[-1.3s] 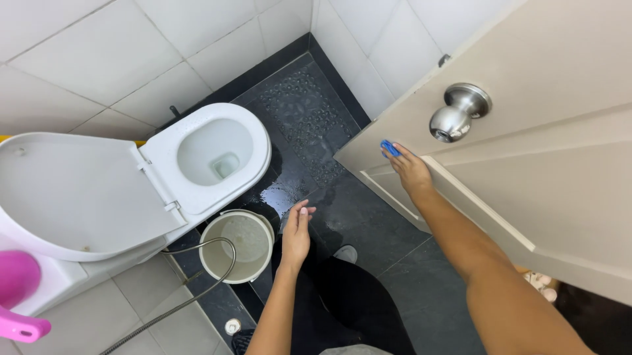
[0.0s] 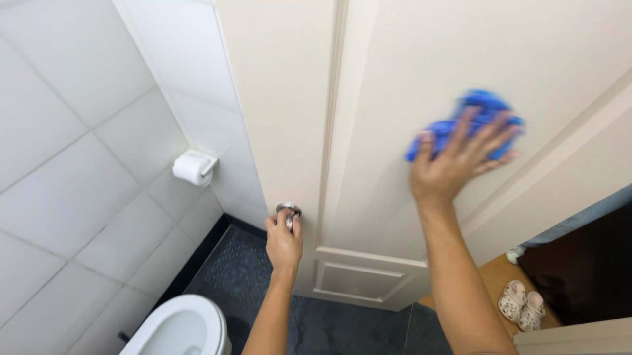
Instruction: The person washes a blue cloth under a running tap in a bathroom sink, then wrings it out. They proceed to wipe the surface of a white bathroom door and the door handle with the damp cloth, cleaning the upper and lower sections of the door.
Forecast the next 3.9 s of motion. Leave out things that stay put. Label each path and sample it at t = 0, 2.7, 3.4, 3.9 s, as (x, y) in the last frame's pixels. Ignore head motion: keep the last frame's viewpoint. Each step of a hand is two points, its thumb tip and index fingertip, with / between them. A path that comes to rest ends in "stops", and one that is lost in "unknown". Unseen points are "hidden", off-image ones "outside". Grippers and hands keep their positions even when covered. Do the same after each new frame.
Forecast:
blue cloth: (469, 123) outside outside (436, 146)
white panelled door with metal knob: (415, 138) (455, 6) (446, 60) (426, 72)
right hand: (434, 136)/(477, 113) outside (609, 8)/outside (395, 146)/(421, 119)

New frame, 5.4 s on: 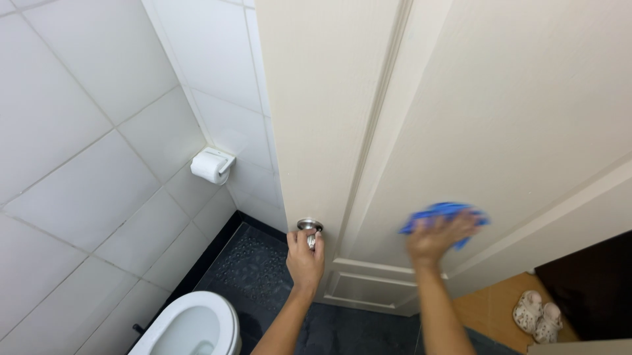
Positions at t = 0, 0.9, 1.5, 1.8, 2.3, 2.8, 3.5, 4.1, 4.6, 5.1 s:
blue cloth: (446, 217) (480, 230) (487, 215) (444, 253) (390, 221) (411, 246) (583, 218) (502, 265) outside outside
white panelled door with metal knob: (434, 138) (425, 163) (416, 168) (411, 181) (408, 176) (405, 182) (431, 160) (431, 162) (437, 147) (438, 138)
right hand: (425, 218)/(460, 207) (484, 230)/(513, 232) (484, 220)/(523, 217) (464, 256)/(478, 255) (397, 234)/(423, 236) (417, 245)/(432, 252) (583, 215)/(624, 212) (527, 262)/(531, 255) outside outside

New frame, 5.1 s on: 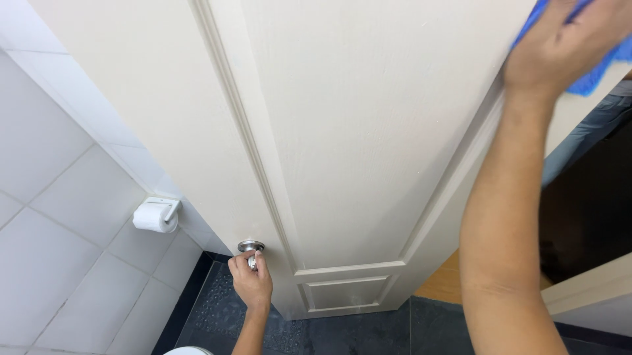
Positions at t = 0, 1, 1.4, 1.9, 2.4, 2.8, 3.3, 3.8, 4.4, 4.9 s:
blue cloth: (583, 49) (570, 55) (477, 218) (369, 271) (280, 270) (249, 251) (250, 264) (248, 242) (278, 260) (289, 282)
white panelled door with metal knob: (341, 138) (337, 141) (340, 156) (336, 199) (329, 204) (342, 199) stops
left hand: (257, 251)/(251, 254) (257, 253)/(250, 255) (259, 256)/(253, 258) (257, 253)/(256, 252) (248, 258)/(248, 251) (225, 300)/(232, 295) (232, 275)/(238, 267) (215, 288)/(228, 278) (235, 321)/(241, 312) outside
right hand: outside (552, 67)/(594, 39) (474, 217)/(492, 214) (389, 261)/(376, 246) (286, 255)/(270, 249) (236, 257)/(244, 245) (259, 248)/(264, 243) (229, 264)/(223, 243) (286, 269)/(265, 267) (295, 297)/(280, 291)

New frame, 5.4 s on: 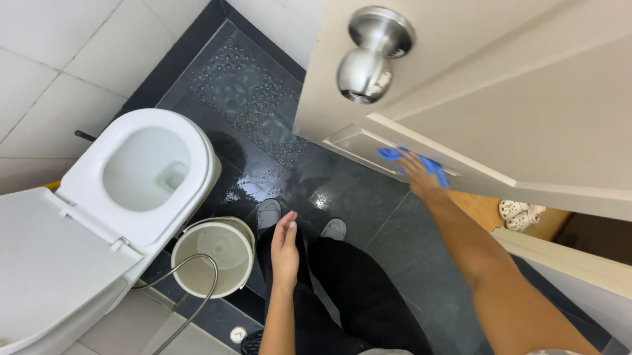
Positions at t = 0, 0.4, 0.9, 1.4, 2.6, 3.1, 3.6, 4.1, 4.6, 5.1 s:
blue cloth: (417, 164) (435, 176) (542, 207) (529, 205) (401, 181) (405, 189) (460, 194) (439, 177) (357, 142) (318, 148)
white panelled door with metal knob: (474, 108) (472, 106) outside outside (424, 123) (414, 105) (478, 185) (474, 151) (395, 88) (382, 132)
left hand: (294, 225)/(297, 214) (317, 193)/(318, 178) (403, 147)/(379, 118) (439, 172)/(406, 137) unknown
right hand: (411, 173)/(392, 158) (431, 186)/(416, 169) (547, 206)/(582, 212) (541, 205)/(545, 209) (407, 183)/(406, 183) (408, 185)/(408, 177) (448, 184)/(465, 201) (427, 167)/(455, 189) (354, 132)/(369, 143) (338, 156)/(335, 146)

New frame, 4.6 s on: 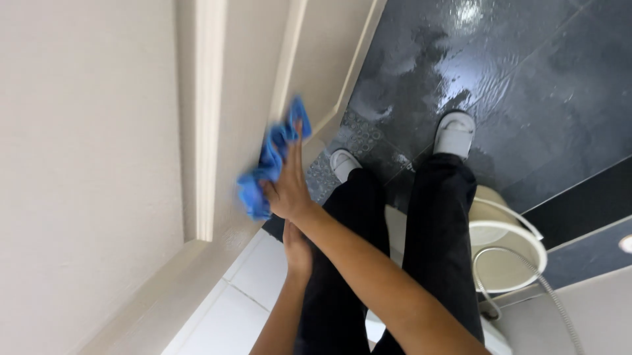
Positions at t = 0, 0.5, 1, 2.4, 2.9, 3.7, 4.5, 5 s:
blue cloth: (272, 158) (321, 150) (308, 127) (342, 50) (337, 120) (332, 136) (345, 105) (335, 185)
white panelled door with metal knob: (168, 138) (258, 102) stops
left hand: (294, 220)/(299, 206) (277, 193)/(291, 188) (313, 186)/(325, 184) (321, 162)/(334, 156) (315, 179)/(325, 176) (307, 205)/(298, 192) (323, 196)/(320, 189) (310, 213)/(312, 203)
right hand: (258, 167)/(271, 137) (328, 122)/(321, 117) (328, 116)/(336, 101) (337, 69)/(357, 36) (330, 128)/(331, 125) (327, 136)/(327, 129) (318, 101)/(341, 80) (320, 199)/(326, 176)

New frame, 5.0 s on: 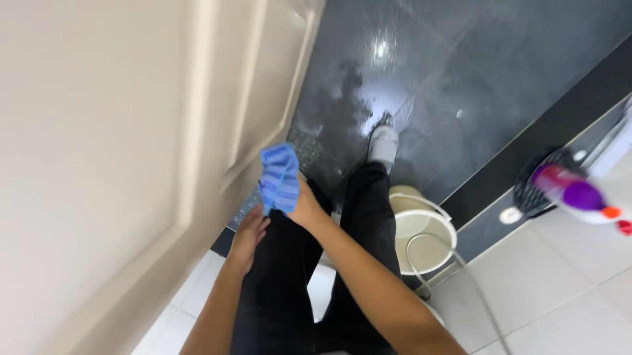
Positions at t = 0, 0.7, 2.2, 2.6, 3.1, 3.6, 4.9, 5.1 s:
blue cloth: (279, 178) (381, 308) outside outside outside outside hidden hidden
left hand: (259, 215)/(260, 208) (332, 273)/(376, 235) outside outside (493, 256)/(507, 200) outside/(336, 318) unknown
right hand: (268, 192)/(272, 170) (400, 349)/(366, 305) unknown

